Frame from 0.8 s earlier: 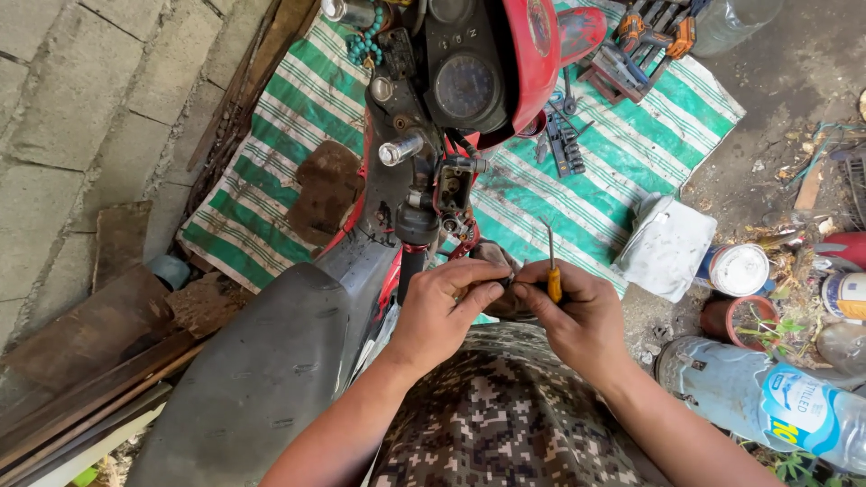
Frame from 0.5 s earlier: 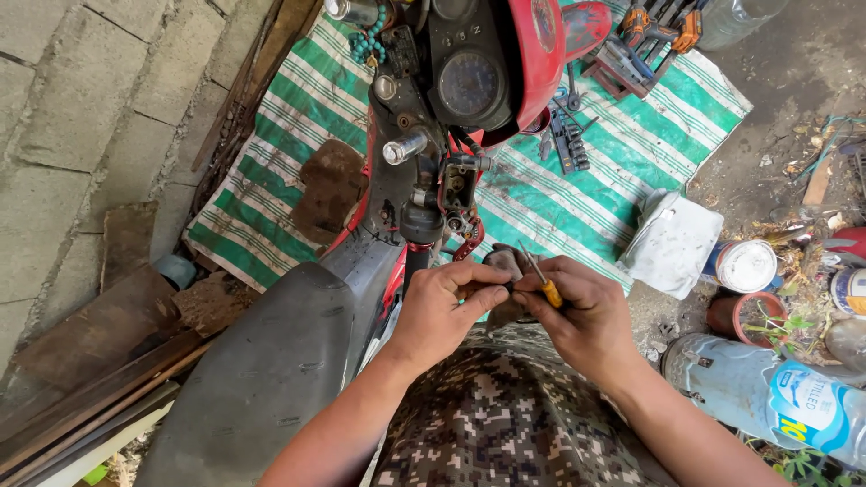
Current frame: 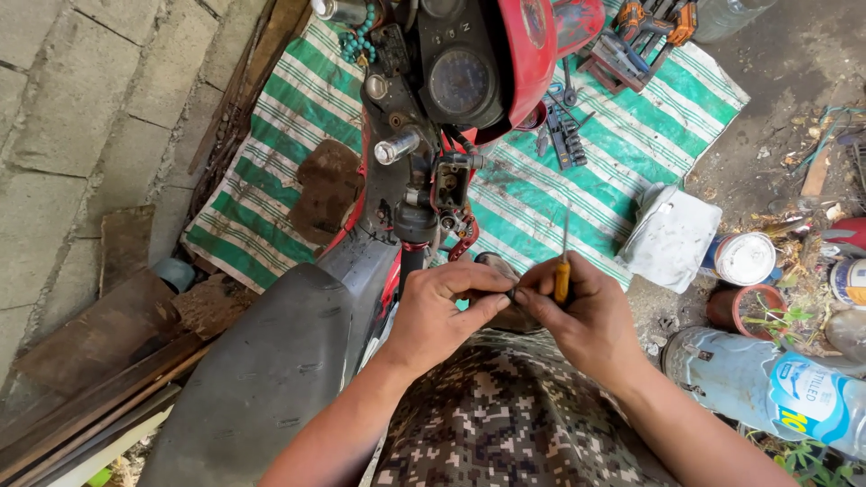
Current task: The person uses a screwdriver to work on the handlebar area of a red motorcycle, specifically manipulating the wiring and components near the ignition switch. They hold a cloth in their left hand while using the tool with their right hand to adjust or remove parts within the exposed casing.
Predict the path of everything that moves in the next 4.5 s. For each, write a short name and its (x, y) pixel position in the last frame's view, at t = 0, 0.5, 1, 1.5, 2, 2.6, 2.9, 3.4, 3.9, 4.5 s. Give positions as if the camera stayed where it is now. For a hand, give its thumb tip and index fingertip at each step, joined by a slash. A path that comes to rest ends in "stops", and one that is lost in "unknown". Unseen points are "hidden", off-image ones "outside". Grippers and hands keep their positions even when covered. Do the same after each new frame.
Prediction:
yellow-handled screwdriver: (562, 273) (575, 264) (578, 278) (586, 280) (583, 282) (594, 268) (590, 276) (587, 283) (601, 296) (585, 314)
dirty gray cloth: (506, 300) (517, 317) (502, 291) (511, 325) (511, 277) (517, 305) (514, 291) (523, 325) (520, 299) (517, 272)
small black rubber seal: (511, 294) (510, 298) (514, 310) (510, 303) (511, 301) (490, 302) (492, 307) (506, 307) (510, 309) (514, 301)
left hand: (504, 291)/(512, 279) (507, 304)/(517, 260) (507, 304)/(518, 271) (518, 311)/(510, 256) (514, 301)/(511, 254) (488, 319)/(485, 265) (498, 326)/(484, 275) (501, 312)/(515, 284) (503, 315)/(517, 284) (505, 305)/(502, 262)
right hand: (510, 298)/(529, 297) (513, 294)/(558, 297) (507, 306)/(552, 311) (514, 306)/(558, 314) (518, 302)/(559, 311) (527, 295)/(574, 300) (529, 297)/(572, 306) (522, 310)/(570, 313) (529, 319)/(575, 323) (515, 309)/(554, 327)

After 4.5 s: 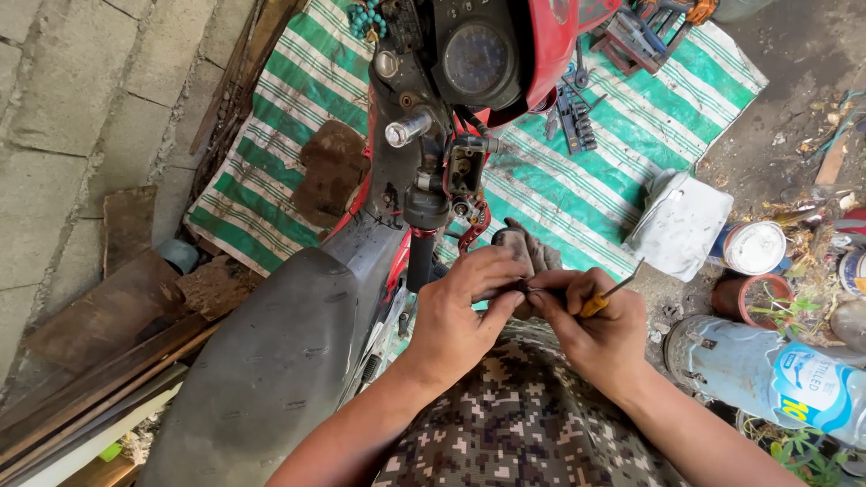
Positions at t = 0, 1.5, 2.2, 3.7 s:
yellow-handled screwdriver: (598, 302) (544, 266) (548, 304) (230, 370)
dirty gray cloth: (528, 257) (497, 291) (483, 328) (168, 391)
left hand: (515, 291)/(514, 247) (383, 261)/(400, 256) (392, 284)/(403, 267) (282, 348)/(262, 336)
right hand: (525, 295)/(565, 314) (529, 266)/(531, 293) (553, 295)/(545, 318) (349, 344)/(346, 327)

